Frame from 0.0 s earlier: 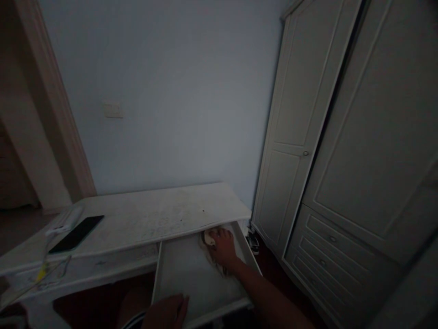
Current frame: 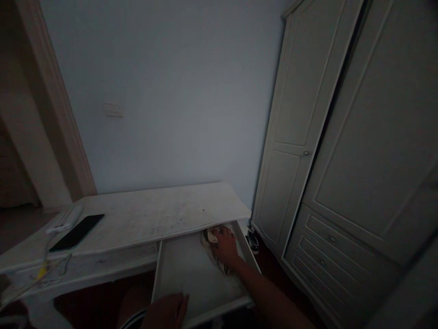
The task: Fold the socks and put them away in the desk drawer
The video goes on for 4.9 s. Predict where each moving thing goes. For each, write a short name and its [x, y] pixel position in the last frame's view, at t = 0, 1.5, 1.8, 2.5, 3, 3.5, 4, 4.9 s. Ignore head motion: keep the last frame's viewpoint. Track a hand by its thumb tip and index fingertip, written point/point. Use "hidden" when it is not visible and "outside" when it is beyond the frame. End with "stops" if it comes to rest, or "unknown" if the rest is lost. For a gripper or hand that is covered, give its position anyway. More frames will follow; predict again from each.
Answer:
beige patterned cloth: [218, 249] [220, 252] [204, 250] [194, 277] [215, 248] [173, 268] [192, 291] [172, 270]
left hand: [184, 299]/[183, 310] [183, 301]/[185, 310] [182, 300]/[183, 311] [181, 301]/[184, 310] [182, 301]/[185, 308] [182, 301]/[184, 312] [185, 297]/[190, 283] [169, 281]/[169, 263]
right hand: [211, 247]/[211, 233] [216, 262]/[210, 246] [197, 250]/[197, 235] [203, 293]/[191, 277] [208, 249]/[209, 234] [170, 286]/[169, 265] [196, 311]/[181, 280] [221, 325]/[217, 297]

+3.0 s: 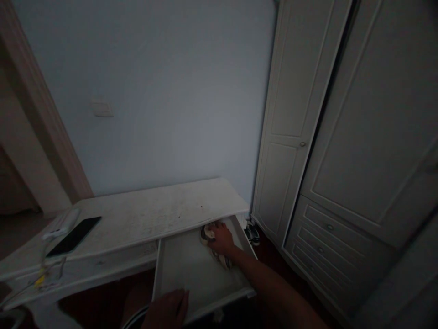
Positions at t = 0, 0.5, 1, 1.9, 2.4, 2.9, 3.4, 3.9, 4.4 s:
beige patterned cloth: [215, 243] [174, 264] [194, 285] [171, 267] [162, 281] [152, 297] [141, 316] [191, 297] [217, 281]
white desk drawer: [203, 266] [203, 266] [203, 266] [207, 270] [205, 272] [204, 270] [204, 258] [200, 254] [201, 255]
left hand: [184, 295]/[188, 301] [184, 295]/[186, 306] [187, 292]/[192, 277] [169, 277]/[169, 260] unknown
right hand: [209, 244]/[209, 229] [172, 281]/[170, 262] [198, 304]/[182, 275] [223, 315]/[218, 289] [222, 311]/[223, 301] [219, 310]/[227, 297] [211, 281]/[222, 273] [218, 268]/[223, 259] [251, 253]/[246, 242]

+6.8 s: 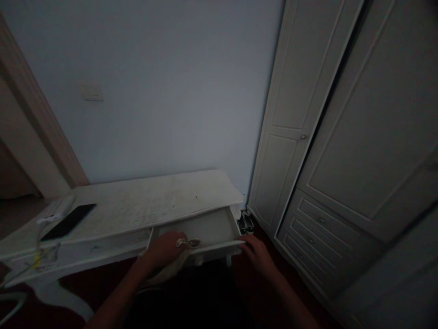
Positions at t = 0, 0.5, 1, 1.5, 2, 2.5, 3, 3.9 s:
beige patterned cloth: [174, 258] [196, 254] [215, 251] [224, 263] [207, 272] [161, 293] [219, 268] [189, 270]
white desk drawer: [194, 237] [193, 238] [194, 242] [199, 251] [198, 248] [200, 248] [198, 251] [201, 248]
right hand: [241, 245]/[236, 242] [241, 245]/[237, 242] [243, 243]/[240, 245] [252, 250]/[248, 252] [250, 257]/[248, 259] stops

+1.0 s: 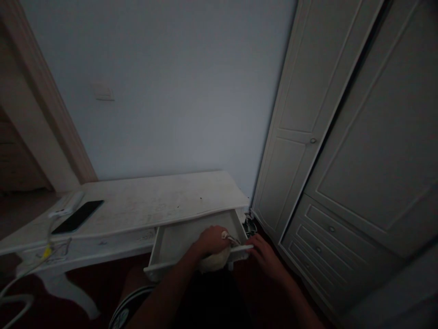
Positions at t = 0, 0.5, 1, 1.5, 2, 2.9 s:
beige patterned cloth: [218, 253] [227, 267] [210, 275] [164, 293] [222, 271] [192, 271]
white desk drawer: [198, 243] [202, 252] [202, 250] [203, 249] [201, 252] [204, 250]
left hand: [228, 240]/[227, 242] [236, 252]/[234, 256] [225, 265]/[219, 266] [188, 272]/[179, 272] [239, 257]/[231, 256] [206, 268]/[201, 269]
right hand: [248, 247]/[244, 249] [257, 255]/[253, 257] [255, 262]/[252, 264] stops

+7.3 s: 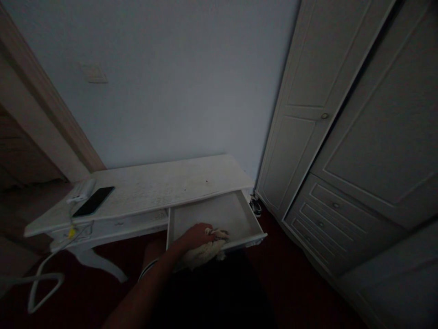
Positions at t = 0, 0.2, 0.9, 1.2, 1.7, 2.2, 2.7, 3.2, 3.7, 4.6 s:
beige patterned cloth: [205, 249] [205, 249] [208, 248] [209, 243] [227, 233] [207, 240] [201, 231] [198, 216] [197, 215] [242, 229]
left hand: [215, 237]/[211, 240] [215, 237]/[211, 241] [216, 237]/[213, 239] [215, 233]/[212, 233] [235, 223]/[231, 223] [218, 221]/[215, 224] [203, 220]/[200, 216] [197, 221]/[203, 205] [192, 223]/[200, 205] [233, 239]/[244, 234]

